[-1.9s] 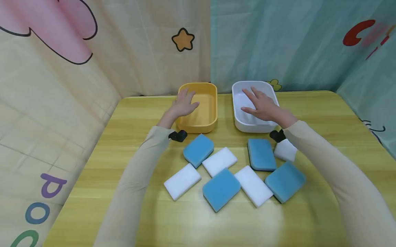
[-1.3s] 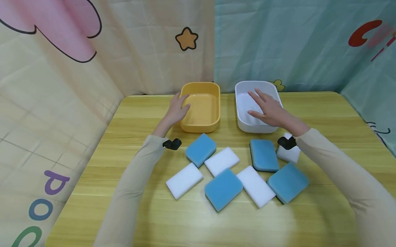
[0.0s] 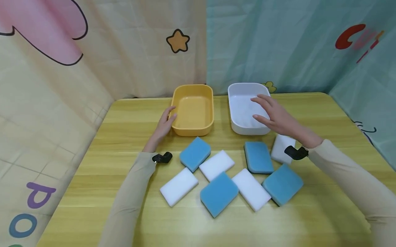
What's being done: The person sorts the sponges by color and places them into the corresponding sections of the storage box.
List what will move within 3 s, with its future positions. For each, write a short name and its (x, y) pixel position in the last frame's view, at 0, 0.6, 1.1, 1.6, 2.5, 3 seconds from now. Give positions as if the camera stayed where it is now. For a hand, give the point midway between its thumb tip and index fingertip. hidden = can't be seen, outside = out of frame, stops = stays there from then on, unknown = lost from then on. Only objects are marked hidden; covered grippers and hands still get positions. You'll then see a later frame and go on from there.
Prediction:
right hand: (252, 109) (259, 113) (256, 139) (254, 153) (255, 161) (255, 157)

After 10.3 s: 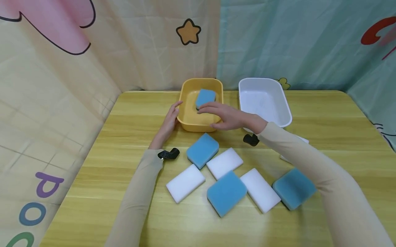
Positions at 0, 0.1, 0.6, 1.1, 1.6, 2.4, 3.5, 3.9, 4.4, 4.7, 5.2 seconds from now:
blue sponge: (202, 150) (202, 150) (202, 150) (202, 150) (202, 150) (202, 150) (202, 151) (202, 151) (203, 149) (204, 147) (202, 139)
right hand: (203, 119) (203, 120) (201, 126) (201, 131) (200, 137) (201, 153) (203, 152) (203, 152) (204, 149) (205, 147) (204, 139)

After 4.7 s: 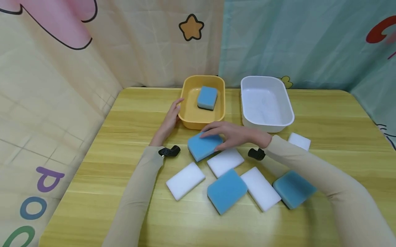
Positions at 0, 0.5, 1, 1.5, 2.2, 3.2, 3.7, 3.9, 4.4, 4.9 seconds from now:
blue sponge: (205, 144) (203, 137) (202, 128) (204, 117) (204, 110) stops
right hand: (206, 144) (205, 137) (204, 129) (206, 118) (206, 110) (205, 113) (204, 113) stops

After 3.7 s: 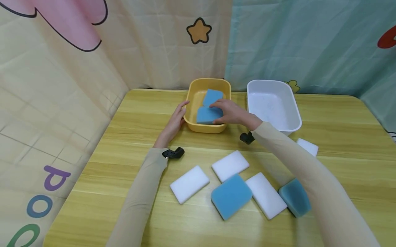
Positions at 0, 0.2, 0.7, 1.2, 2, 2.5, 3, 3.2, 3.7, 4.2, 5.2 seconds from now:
right hand: (210, 115) (210, 115) (210, 115) (211, 113) (214, 112) (217, 120) (222, 129) (222, 133) (224, 139) (225, 146) (225, 165)

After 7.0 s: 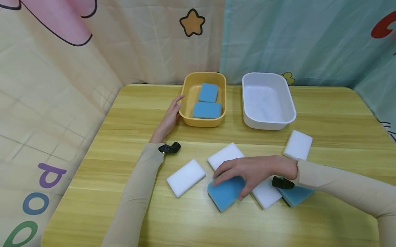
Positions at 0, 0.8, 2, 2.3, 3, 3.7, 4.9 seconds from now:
blue sponge: (228, 189) (228, 193) (222, 192) (220, 186) (217, 167) (214, 145) (215, 106)
right hand: (224, 194) (225, 200) (220, 197) (217, 189) (214, 171) (210, 148) (211, 109)

